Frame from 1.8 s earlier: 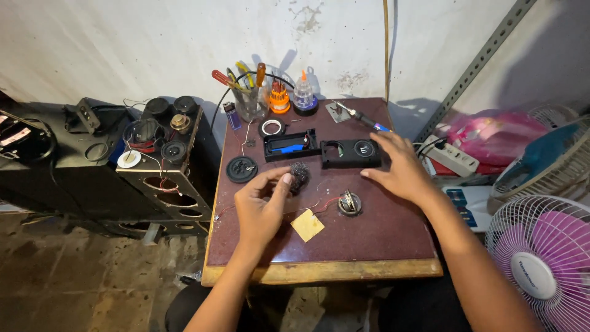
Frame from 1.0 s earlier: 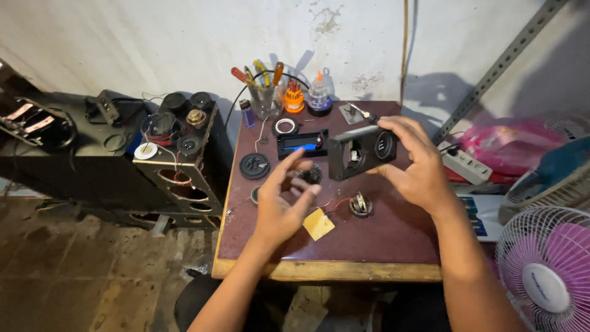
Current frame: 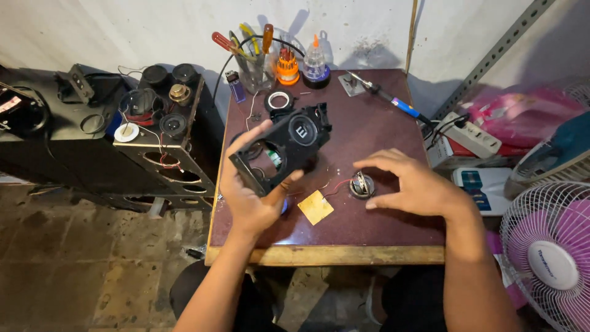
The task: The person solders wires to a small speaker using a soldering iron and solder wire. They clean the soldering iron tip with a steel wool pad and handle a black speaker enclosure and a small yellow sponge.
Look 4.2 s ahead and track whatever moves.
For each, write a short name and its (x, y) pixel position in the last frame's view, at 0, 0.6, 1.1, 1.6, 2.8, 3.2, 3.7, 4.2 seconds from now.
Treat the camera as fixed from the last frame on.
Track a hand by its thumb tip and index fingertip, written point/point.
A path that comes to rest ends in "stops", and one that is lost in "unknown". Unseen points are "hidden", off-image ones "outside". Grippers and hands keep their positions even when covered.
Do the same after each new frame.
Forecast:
black speaker enclosure front panel: (279, 152) (290, 153) (314, 168) (311, 165) (312, 169) (308, 166) (288, 154) (278, 149)
small silver speaker driver with red wires: (361, 184) (376, 170) (419, 148) (406, 153) (409, 153) (393, 157) (368, 182) (368, 187)
left hand: (304, 170)/(256, 129) (311, 171)/(268, 137) (332, 193)/(299, 145) (331, 188)/(292, 147) (326, 193)/(294, 152) (327, 182)/(290, 150) (312, 171)/(272, 140) (300, 167)/(256, 135)
right hand: (368, 207)/(355, 167) (374, 190)/(371, 155) (417, 172)/(421, 128) (399, 175)/(411, 131) (402, 174)/(413, 135) (390, 178)/(392, 140) (372, 199)/(365, 169) (374, 202)/(360, 174)

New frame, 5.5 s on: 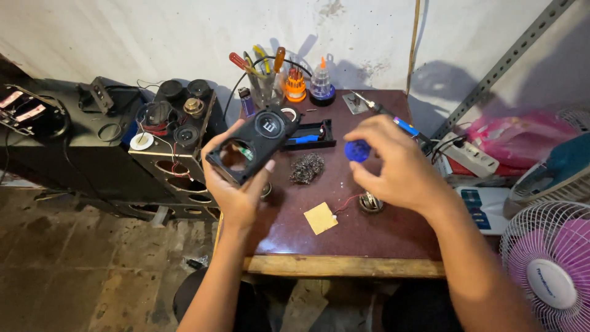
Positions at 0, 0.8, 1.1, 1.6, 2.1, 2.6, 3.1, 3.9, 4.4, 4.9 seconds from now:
black speaker enclosure front panel: (252, 145) (299, 158) (316, 171) (328, 175) (320, 181) stops
blue solder wire spool: (357, 149) (377, 153) (401, 131) (333, 131) (315, 154) (300, 182) (280, 217) (391, 169) (360, 176) (353, 195)
steel wool pad: (306, 168) (350, 145) (368, 121) (302, 122) (288, 145) (262, 203) (240, 216) (252, 226) stops
left hand: (269, 163)/(230, 134) (307, 178)/(275, 145) (319, 191)/(298, 159) (324, 198)/(300, 164) (321, 212)/(294, 173) (266, 226)/(259, 182) (235, 234)/(233, 215) (254, 222)/(228, 185) (347, 214)/(339, 187) (330, 201)/(337, 206)
right hand: (354, 164)/(348, 141) (383, 166)/(368, 150) (402, 149)/(388, 129) (338, 147)/(324, 125) (325, 168)/(317, 153) (304, 216)/(292, 211) (294, 228)/(272, 211) (384, 177)/(391, 167) (363, 192)/(364, 162) (350, 208)/(345, 183)

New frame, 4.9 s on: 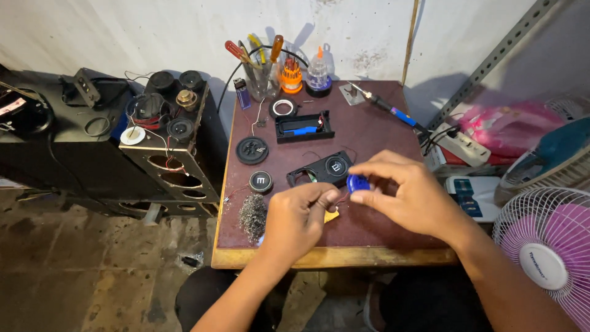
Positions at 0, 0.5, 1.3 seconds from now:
blue solder wire spool: (358, 184) (359, 192) (346, 194)
left hand: (333, 191)/(341, 196) (328, 182)/(335, 196) (346, 195)/(339, 200)
right hand: (353, 198)/(347, 173) (369, 200)/(354, 176) (348, 204)/(342, 184)

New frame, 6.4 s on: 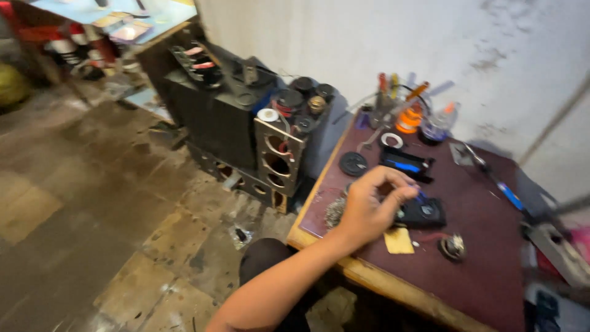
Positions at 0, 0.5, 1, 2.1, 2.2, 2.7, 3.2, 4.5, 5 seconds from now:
blue solder wire spool: (416, 194) (413, 194) (430, 208) (373, 235) (367, 236) stops
steel wool pad: (336, 212) (336, 212) (336, 212) (336, 212) (336, 212) (345, 213) (402, 222) (425, 217) (441, 132)
left hand: (417, 188)/(407, 188) (414, 190)/(405, 193) (433, 206)/(423, 207) (360, 158)/(355, 162) (357, 192)/(355, 181) (335, 219)/(354, 205) (392, 228)/(406, 206) (431, 229)/(437, 188) (353, 145)/(352, 132)

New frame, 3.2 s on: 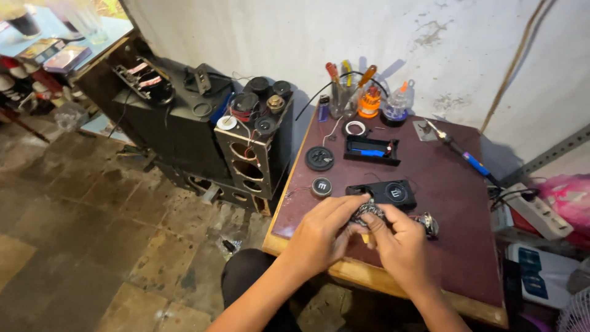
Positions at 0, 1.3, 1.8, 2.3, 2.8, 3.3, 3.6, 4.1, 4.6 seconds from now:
steel wool pad: (368, 213) (392, 204) (399, 113) (385, 128) stops
left hand: (358, 222)/(366, 198) (397, 215)/(399, 172) (310, 141)/(308, 128) (310, 146)/(308, 134) (311, 148)/(310, 136) (333, 164)/(335, 154) (339, 166)/(341, 157) (439, 181)/(435, 175) (551, 180)/(550, 182)
right hand: (366, 217)/(363, 214) (389, 216)/(384, 186) (398, 128)/(406, 103) (383, 134)/(389, 119) (388, 132)/(395, 121) (435, 206)/(434, 188) (427, 240)/(430, 209) (532, 201)/(529, 198) (534, 190)/(566, 195)

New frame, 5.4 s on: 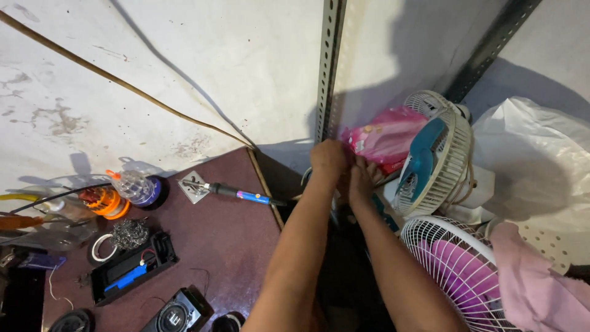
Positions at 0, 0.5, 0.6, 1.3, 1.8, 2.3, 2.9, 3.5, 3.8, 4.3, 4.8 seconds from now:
left hand: (339, 155)/(338, 159) (342, 157)/(340, 161) (340, 157)/(339, 161) (346, 158)/(343, 162) (350, 152)/(351, 155) (340, 155)/(338, 158) (370, 168)/(361, 166) (382, 274)/(382, 257) outside outside outside
right hand: (358, 165)/(357, 152) (361, 166)/(357, 154) (360, 167)/(358, 156) (361, 165)/(358, 154) (365, 164)/(367, 157) (356, 165)/(357, 153) (364, 181)/(363, 176) (367, 199)/(373, 196) (364, 199)/(372, 196) (345, 205)/(340, 202) (234, 295)/(229, 272)

